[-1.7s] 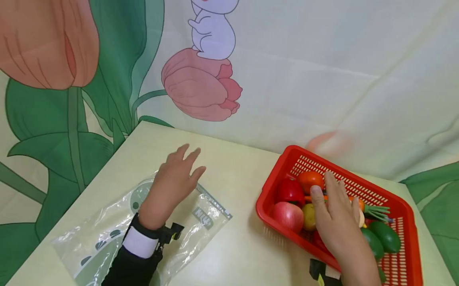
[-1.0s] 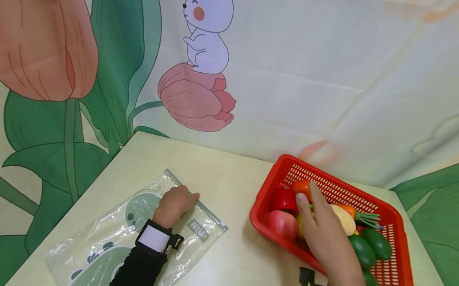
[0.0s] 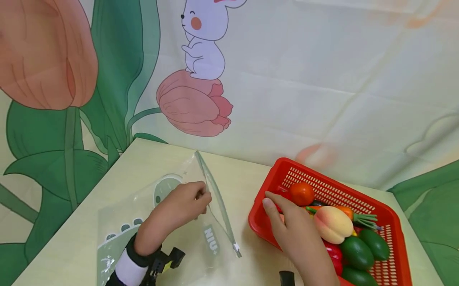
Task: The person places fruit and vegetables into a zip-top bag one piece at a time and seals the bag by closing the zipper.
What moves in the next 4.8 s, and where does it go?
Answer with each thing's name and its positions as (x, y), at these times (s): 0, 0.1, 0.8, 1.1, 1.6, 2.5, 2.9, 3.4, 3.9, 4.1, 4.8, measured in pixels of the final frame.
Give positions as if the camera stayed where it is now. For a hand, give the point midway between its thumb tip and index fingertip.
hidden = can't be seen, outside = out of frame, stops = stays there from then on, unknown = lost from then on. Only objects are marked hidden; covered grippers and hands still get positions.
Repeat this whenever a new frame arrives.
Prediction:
clear zip-top bag: (169, 226) (174, 224) (195, 221) (208, 212) (199, 205) (218, 210) (220, 212) (221, 213) (218, 213) stops
yellow-pink peach: (333, 224) (333, 224) (333, 224) (333, 224) (333, 224) (333, 224) (332, 222) (331, 221) (326, 223) (325, 223) (327, 216)
left hand: (206, 197) (208, 198) (213, 206) (195, 196) (161, 180) (196, 185) (201, 185) (202, 185) (201, 185) (201, 185) (204, 188)
right hand: (260, 195) (254, 196) (235, 214) (247, 212) (264, 208) (264, 202) (304, 196) (316, 205) (318, 214) (314, 214) (321, 204)

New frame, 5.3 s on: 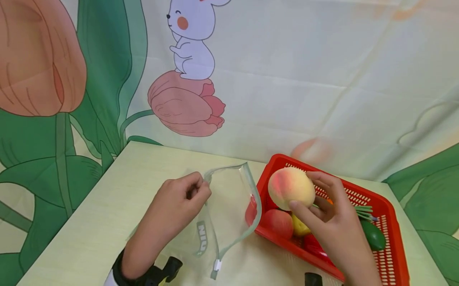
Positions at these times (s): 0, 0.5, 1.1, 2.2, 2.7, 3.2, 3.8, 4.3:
clear zip-top bag: (209, 218) (205, 221) (206, 225) (210, 228) (210, 228) (218, 226) (220, 226) (216, 226)
yellow-pink peach: (291, 189) (242, 206) (226, 222) hidden hidden (187, 237) stops
left hand: (201, 192) (205, 194) (208, 194) stops
right hand: (296, 184) (245, 202) (220, 219) (219, 216) (225, 212) (288, 203) (337, 220) (334, 227)

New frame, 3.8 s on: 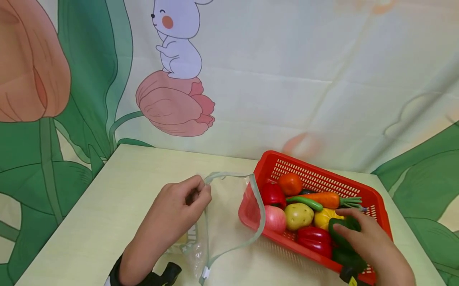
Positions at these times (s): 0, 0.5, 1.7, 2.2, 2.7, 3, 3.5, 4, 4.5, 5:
clear zip-top bag: (212, 225) (208, 225) (207, 226) (205, 225) (201, 226) (200, 225) (200, 226) (201, 226) (203, 225) (211, 223)
green avocado: (344, 232) (340, 230) (337, 215) (273, 210) (222, 218) (223, 224) (222, 229) (203, 228) stops
right hand: (328, 213) (326, 220) (323, 201) (265, 195) (215, 210) (214, 217) (214, 223) (214, 223) (215, 216) (259, 208)

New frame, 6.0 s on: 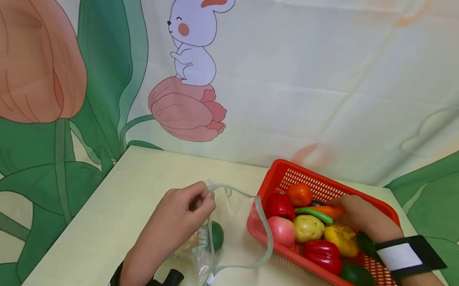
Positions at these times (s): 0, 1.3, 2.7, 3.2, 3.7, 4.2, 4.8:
clear zip-top bag: (218, 232) (219, 232) (210, 232) (210, 230) (212, 231) (217, 226) (214, 223)
orange carrot with green top: (329, 212) (318, 197) (221, 220) (216, 218) (220, 219) (222, 208) (222, 208)
right hand: (324, 214) (315, 200) (223, 228) (219, 225) (220, 222) (248, 207) (247, 225)

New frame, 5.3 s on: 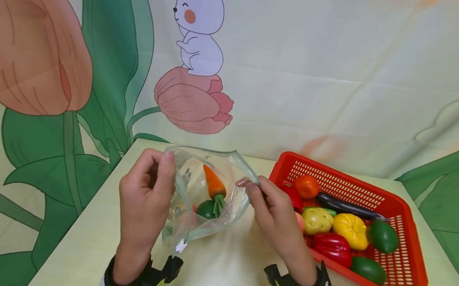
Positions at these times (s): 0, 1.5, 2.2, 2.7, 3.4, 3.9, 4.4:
clear zip-top bag: (204, 199) (226, 208) (228, 216) (225, 216) (222, 215) stops
yellow-pink peach: (186, 218) (194, 227) (194, 227) (194, 227) (194, 227) (194, 227) hidden
green avocado: (208, 211) hidden hidden hidden hidden hidden (206, 231)
orange carrot with green top: (215, 185) (226, 204) stops
green avocado: (383, 236) (383, 236) (383, 236) (365, 241) (367, 242) (349, 202) (262, 213)
left hand: (175, 165) (209, 184) (211, 188) (209, 187) (205, 186) (206, 187) (209, 188)
right hand: (242, 185) (289, 189) (355, 219) (348, 236) (350, 238) (327, 200) (255, 214)

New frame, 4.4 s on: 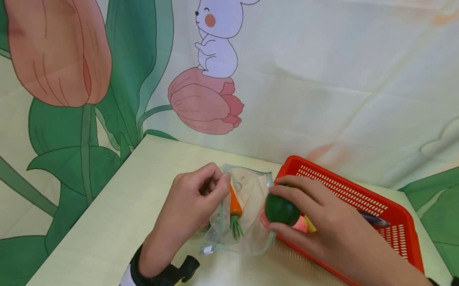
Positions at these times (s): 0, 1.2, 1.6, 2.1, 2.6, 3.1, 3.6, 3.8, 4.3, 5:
green avocado: (283, 208) (255, 227) (243, 219) stops
green avocado: (370, 276) (370, 276) (370, 276) (370, 276) (370, 276) (364, 269) (358, 268) (355, 267) (355, 267) (357, 263)
right hand: (267, 211) (248, 231) (254, 233) (291, 226) (332, 229) (351, 267) (349, 271) (347, 271) (345, 273) (343, 263)

